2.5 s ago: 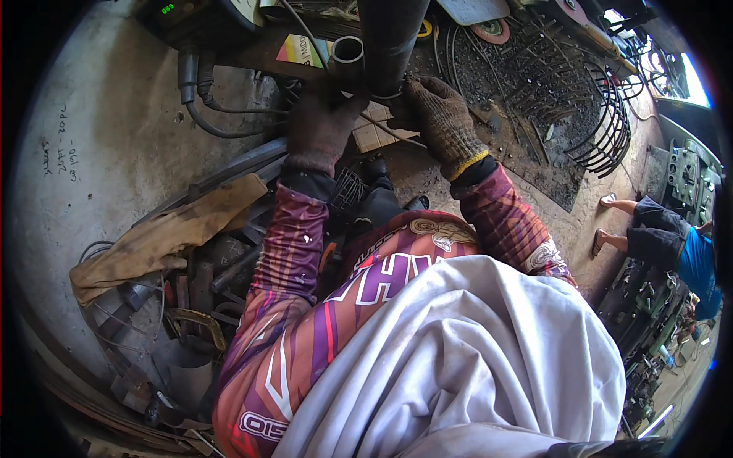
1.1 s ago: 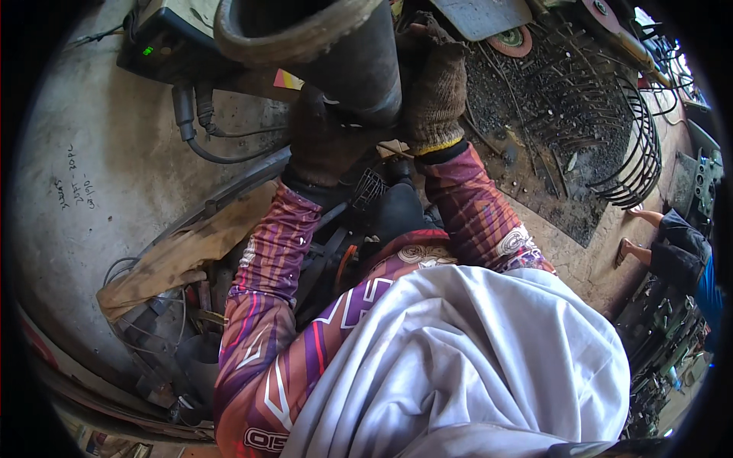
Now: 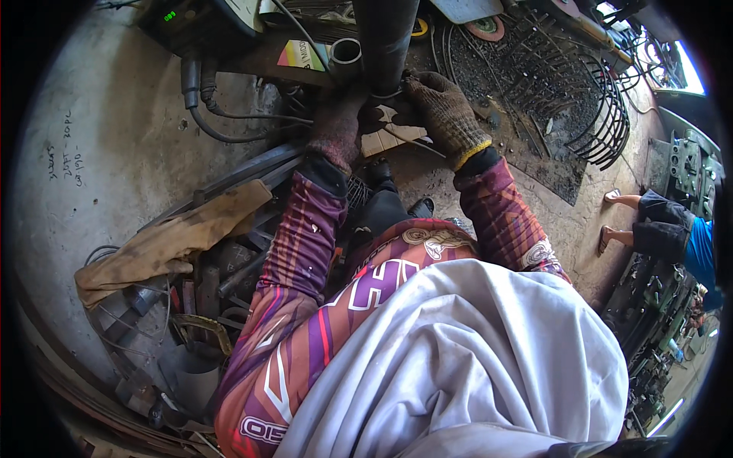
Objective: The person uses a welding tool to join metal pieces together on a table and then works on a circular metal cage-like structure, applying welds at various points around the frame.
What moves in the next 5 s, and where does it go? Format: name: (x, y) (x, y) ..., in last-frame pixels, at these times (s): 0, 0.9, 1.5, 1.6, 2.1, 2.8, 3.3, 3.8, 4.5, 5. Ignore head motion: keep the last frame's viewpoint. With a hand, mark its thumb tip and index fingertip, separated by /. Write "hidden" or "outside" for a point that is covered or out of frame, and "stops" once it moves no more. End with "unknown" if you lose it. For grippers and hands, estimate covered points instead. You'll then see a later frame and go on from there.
thin curved metal rod: (387, 96) (367, 131) (370, 120) (370, 116) (387, 130) (377, 132) (375, 117) (390, 99) stops
left hand: (365, 93)/(371, 78) (353, 117)/(360, 113) (348, 106)/(361, 105) (351, 101)/(363, 101) (368, 127)/(373, 120) (353, 115)/(359, 113) (356, 96)/(360, 90) (361, 88)/(366, 76) (363, 88)/(370, 78) (367, 88)/(377, 81)
right hand: (411, 80)/(403, 81) (397, 125)/(385, 122) (394, 112)/(386, 110) (395, 108)/(387, 108) (409, 127)/(397, 120) (418, 118)/(414, 108) (400, 105)/(393, 101) (411, 87)/(407, 83) (414, 83)/(406, 82) (415, 80)/(407, 81)

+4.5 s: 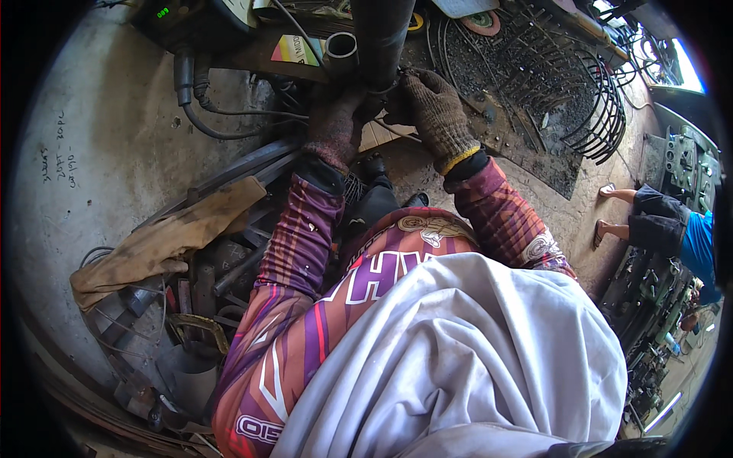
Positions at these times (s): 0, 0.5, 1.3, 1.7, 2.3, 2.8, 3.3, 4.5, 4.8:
thin curved metal rod: (384, 92) (384, 90) (382, 92) (394, 86) (375, 91) (389, 86) (382, 96) (371, 117) (370, 110)
left hand: (357, 84)/(364, 73) (361, 84)/(371, 76) (366, 94)/(324, 41) (382, 94)/(330, 35) (385, 96)/(329, 42) (388, 92)/(326, 41) (355, 85)/(360, 81) (358, 107)/(361, 101) (352, 94)/(357, 86)
right hand: (408, 78)/(400, 77) (409, 75)/(401, 77) (407, 72)/(398, 74) (447, 55)/(434, 43) (424, 17)/(394, 8) (419, 43)/(422, 41) (399, 74)/(398, 64) (397, 102)/(383, 103) (389, 96)/(381, 100)

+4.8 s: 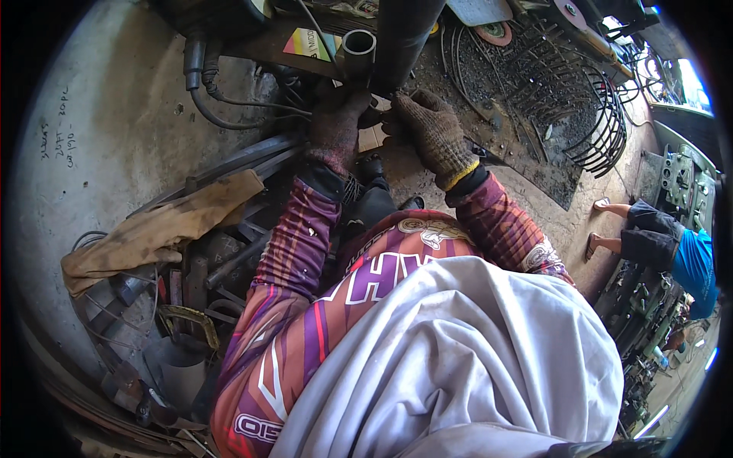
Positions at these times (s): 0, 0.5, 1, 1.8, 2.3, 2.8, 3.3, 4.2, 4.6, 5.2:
thin curved metal rod: (379, 110) (385, 98) (387, 96) (396, 95) (391, 103) (392, 97) (390, 98) (397, 86) (405, 84) (387, 105)
left hand: (362, 93)/(367, 85) (369, 80)/(369, 70) (370, 76)/(374, 73) (382, 89)/(377, 72) (391, 97)/(381, 79) (381, 98)/(345, 30) (390, 102)/(350, 40) (402, 91)/(354, 31) (400, 87)/(352, 38) (372, 98)/(376, 80)
right hand: (399, 97)/(390, 100) (405, 85)/(399, 91) (403, 86)/(398, 90) (423, 78)/(417, 75) (421, 39)/(430, 27) (420, 30)/(419, 18) (411, 29)/(403, 20) (472, 2)/outside (442, 43)/(441, 39) (406, 81)/(404, 76)

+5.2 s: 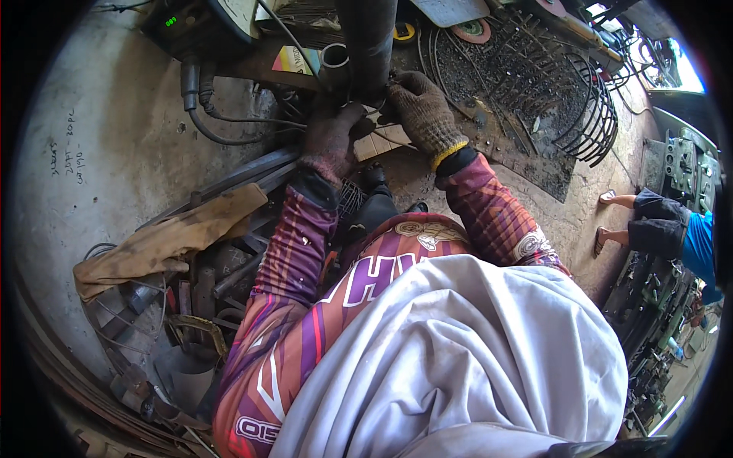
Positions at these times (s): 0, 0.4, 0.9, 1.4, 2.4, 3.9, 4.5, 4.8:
thin curved metal rod: (373, 112) (382, 148) (387, 153) (365, 137) (376, 101) hidden hidden hidden
left hand: (357, 107)/(360, 89) (367, 139)/(370, 119) (380, 143)/(403, 141) (355, 124)/(358, 115) (355, 100)/(355, 81) (375, 104)/(366, 86) (377, 104)/(340, 64) (379, 102)/(344, 61)
right hand: (390, 88)/(389, 83) (408, 118)/(395, 100) (427, 132)/(415, 121) (396, 116)/(388, 116) (393, 88)/(387, 94) (434, 32)/(404, 23) (428, 33)/(405, 23) (427, 30)/(408, 22)

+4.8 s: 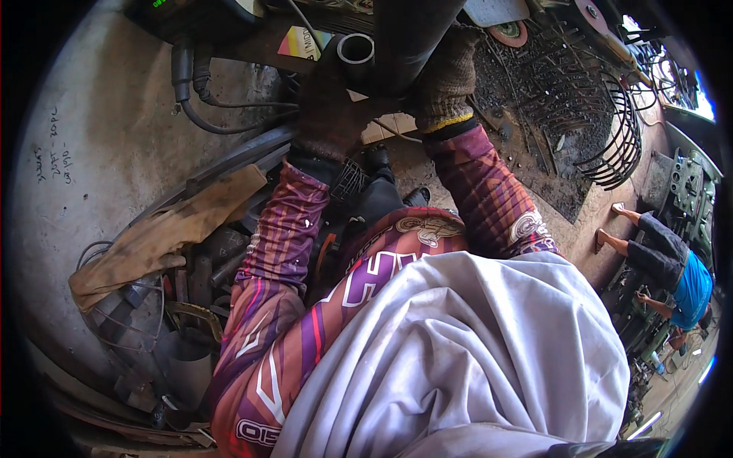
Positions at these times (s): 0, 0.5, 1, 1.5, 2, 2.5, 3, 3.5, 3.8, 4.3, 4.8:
thin curved metal rod: hidden hidden hidden (413, 82) (404, 96) (394, 101) (399, 94) (409, 81) (407, 75) (405, 77) (425, 125)
left hand: (397, 102)/(360, 51) (402, 101)/(357, 48) (406, 94)/(364, 48) (405, 98)/(375, 74) (387, 93)/(385, 78) (382, 90)/(372, 77) (377, 83)/(380, 85) (368, 85)/(376, 81) (368, 83)/(369, 72) (363, 87)/(368, 76) (392, 134)/(397, 121)
right hand: (461, 27)/(438, 13) (468, 15)/outside (469, 3)/outside (455, 47)/(443, 41) (423, 80)/(415, 73) (397, 114)/(391, 102) (413, 111)/(407, 109) (399, 92)/(387, 102) (388, 95)/(383, 96) (388, 89)/(378, 97) (471, 152)/(449, 138)

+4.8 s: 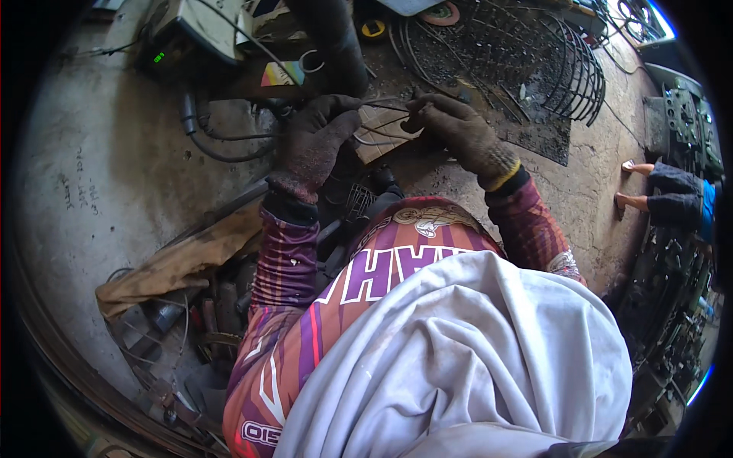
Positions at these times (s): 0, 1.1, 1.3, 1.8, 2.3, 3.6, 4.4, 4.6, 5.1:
thin curved metal rod: (380, 105) (592, 116) (604, 124) (611, 127) (626, 124) (650, 68) (659, 75) (661, 80) (654, 107)
left hand: (355, 119)/(358, 110) (571, 142)/(573, 140) (591, 153)/(589, 147) (600, 147)/(596, 151) (620, 144)/(617, 142) (649, 81)/(648, 82) (663, 99)/(658, 94) (667, 106)/(661, 99) (657, 138)/(650, 127)
right hand: (424, 113)/(407, 112) (599, 154)/(580, 147) (611, 156)/(594, 148) (621, 161)/(601, 151) (633, 146)/(621, 148) (657, 87)/(650, 88) (668, 88)/(659, 91) (665, 91)/(658, 95) (659, 118)/(651, 122)

